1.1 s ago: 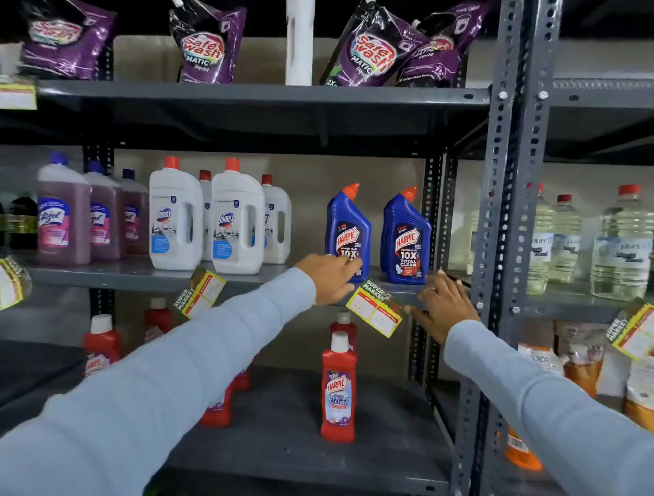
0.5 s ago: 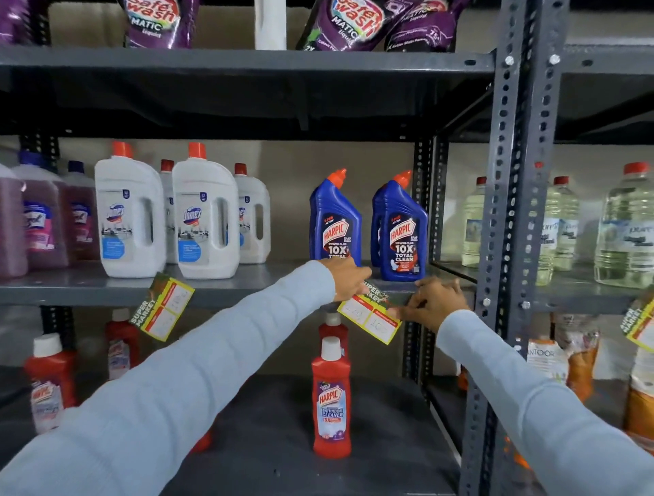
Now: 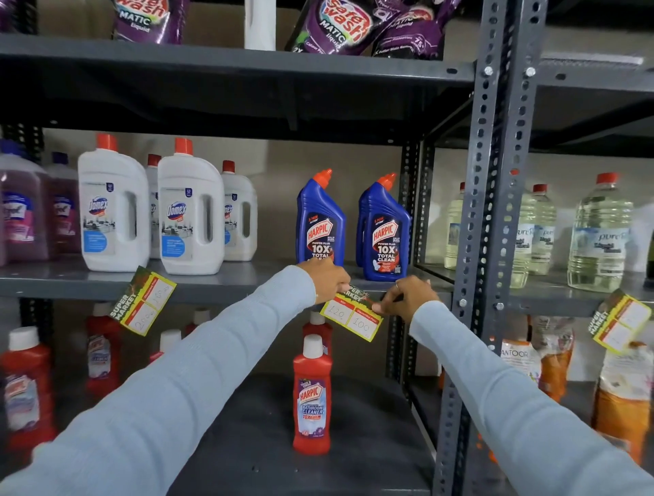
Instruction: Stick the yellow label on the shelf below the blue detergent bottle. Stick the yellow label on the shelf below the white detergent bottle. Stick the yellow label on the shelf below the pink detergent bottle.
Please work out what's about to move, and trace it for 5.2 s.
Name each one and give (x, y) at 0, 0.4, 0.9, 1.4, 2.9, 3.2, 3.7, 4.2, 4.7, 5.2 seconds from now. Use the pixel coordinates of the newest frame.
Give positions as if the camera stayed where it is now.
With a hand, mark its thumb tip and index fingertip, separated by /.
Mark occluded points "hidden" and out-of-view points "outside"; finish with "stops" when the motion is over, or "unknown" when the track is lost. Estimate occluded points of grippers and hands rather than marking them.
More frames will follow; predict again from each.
yellow price label: (353, 313) (359, 333) (362, 316) (355, 316) (355, 316) (355, 316) (355, 316) hidden hidden hidden
yellow price label: (144, 301) (144, 301) (144, 301) (144, 301) (126, 309) stops
left hand: (339, 289)/(337, 288) (341, 310)/(339, 309) (344, 291)/(338, 290) (261, 302)/(263, 290) (104, 287)/(95, 292) (109, 285)/(85, 282) (42, 289)/(68, 278) outside outside outside
right hand: (372, 306)/(380, 310) (378, 317)/(386, 305) (374, 297)/(391, 299) (379, 297)/(371, 273) (136, 295)/(158, 290) (134, 289)/(153, 288) (132, 286)/(122, 267) outside outside outside

